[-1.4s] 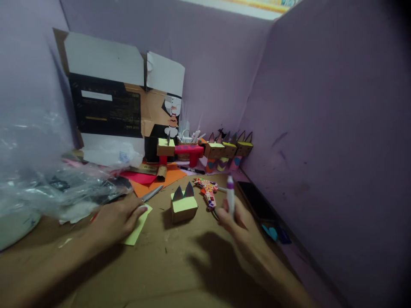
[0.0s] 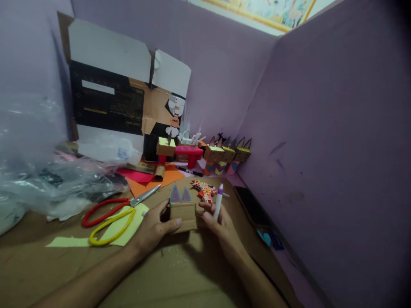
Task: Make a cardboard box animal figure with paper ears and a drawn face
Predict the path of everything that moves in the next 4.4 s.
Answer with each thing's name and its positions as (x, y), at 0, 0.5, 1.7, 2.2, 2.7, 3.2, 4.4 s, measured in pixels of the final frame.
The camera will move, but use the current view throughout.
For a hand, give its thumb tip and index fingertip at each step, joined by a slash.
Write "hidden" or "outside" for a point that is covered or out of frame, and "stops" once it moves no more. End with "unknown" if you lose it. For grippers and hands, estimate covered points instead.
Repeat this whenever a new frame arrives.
cardboard box animal head with paper ears: (183, 216) (186, 211) (184, 216) (185, 223) (187, 223) (188, 223) (184, 216)
white marker with purple band: (218, 203) (213, 201) (235, 218) (232, 224) (217, 216) (217, 215) (212, 232)
left hand: (182, 219)/(184, 202) (183, 226)/(178, 197) (180, 228)/(177, 205) (179, 240)/(179, 208) (181, 238)/(180, 208) (182, 235)/(180, 208) (179, 231)/(183, 209)
right hand: (203, 212)/(205, 209) (206, 210)/(205, 213) (238, 204)/(225, 214) (218, 208)/(215, 202) (199, 210)/(202, 201) (200, 209)/(203, 202) (192, 220)/(191, 221)

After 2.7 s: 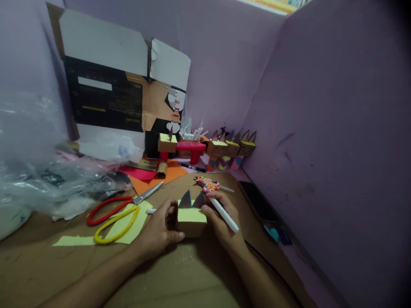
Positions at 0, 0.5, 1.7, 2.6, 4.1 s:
cardboard box animal head with paper ears: (191, 220) (192, 220) (189, 213) (189, 212) (163, 187)
white marker with purple band: (222, 213) (222, 211) (220, 229) (225, 221) (206, 210)
white cap of purple marker: (151, 211) (151, 211) hidden hidden (187, 202)
left hand: (186, 236)/(184, 205) (186, 233)/(184, 205) (184, 229)/(187, 206) (186, 224)/(189, 206) (167, 198)/(159, 187)
right hand: (204, 207)/(206, 198) (204, 206)/(208, 199) (197, 218)/(196, 218) (197, 210)/(199, 215) (190, 207)/(192, 196)

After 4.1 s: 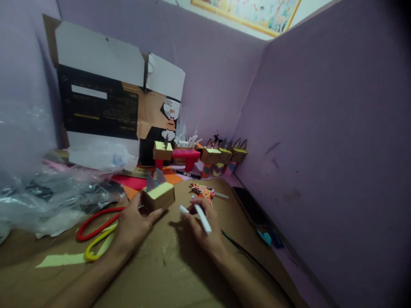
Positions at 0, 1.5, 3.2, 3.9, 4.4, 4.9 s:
cardboard box animal head with paper ears: (159, 196) (171, 203) stops
white marker with purple band: (202, 217) (207, 230) (154, 204) stops
white cap of purple marker: (184, 210) (177, 229) hidden hidden (143, 223) (143, 223)
white marker with blue band: hidden hidden hidden (189, 119) (173, 270) (186, 250)
white cap of blue marker: hidden hidden hidden (196, 107) (179, 232) (173, 241)
left hand: (164, 207)/(156, 196) (180, 221)/(177, 224) unknown
right hand: (187, 215)/(189, 204) (198, 222)/(190, 226) (178, 134)/(180, 133) (192, 106)/(193, 113) (179, 223)/(181, 234) (180, 244)/(183, 266)

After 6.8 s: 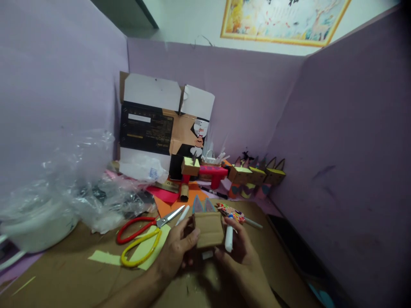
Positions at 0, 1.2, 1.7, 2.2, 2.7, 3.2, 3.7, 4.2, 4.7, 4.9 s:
cardboard box animal head with paper ears: (207, 228) (210, 239) stops
white marker with blue band: (229, 237) (247, 250) (248, 260) (245, 252) stops
left hand: (202, 228)/(203, 216) (206, 254)/(205, 232) (207, 257)/(206, 234) (208, 259)/(206, 235) (209, 260)/(206, 236) stops
right hand: (218, 248)/(224, 221) (229, 236)/(227, 237) (226, 239)/(225, 237) (218, 238)/(220, 241) (217, 238)/(219, 246) stops

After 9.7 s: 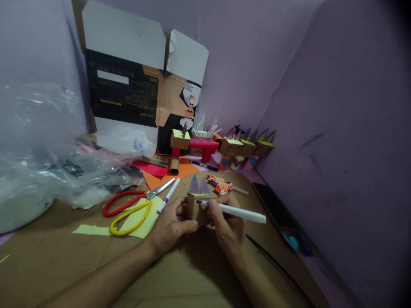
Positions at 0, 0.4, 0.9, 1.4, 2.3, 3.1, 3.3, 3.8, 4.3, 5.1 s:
white marker with blue band: (236, 211) (233, 211) (239, 212) (233, 212) (231, 213) (240, 204) (251, 209) (247, 214) stops
left hand: (200, 225)/(198, 204) (200, 226)/(197, 204) (200, 225)/(197, 203) (200, 226)/(197, 204) (201, 226)/(198, 203) (200, 216)/(197, 200) stops
right hand: (212, 201)/(213, 209) (210, 201)/(211, 211) (214, 200)/(216, 210) (209, 201)/(210, 209) (207, 203)/(209, 211) (222, 195)/(221, 206) (230, 194)/(229, 206) (225, 199)/(225, 209) (225, 201)/(226, 210) (221, 201)/(224, 209)

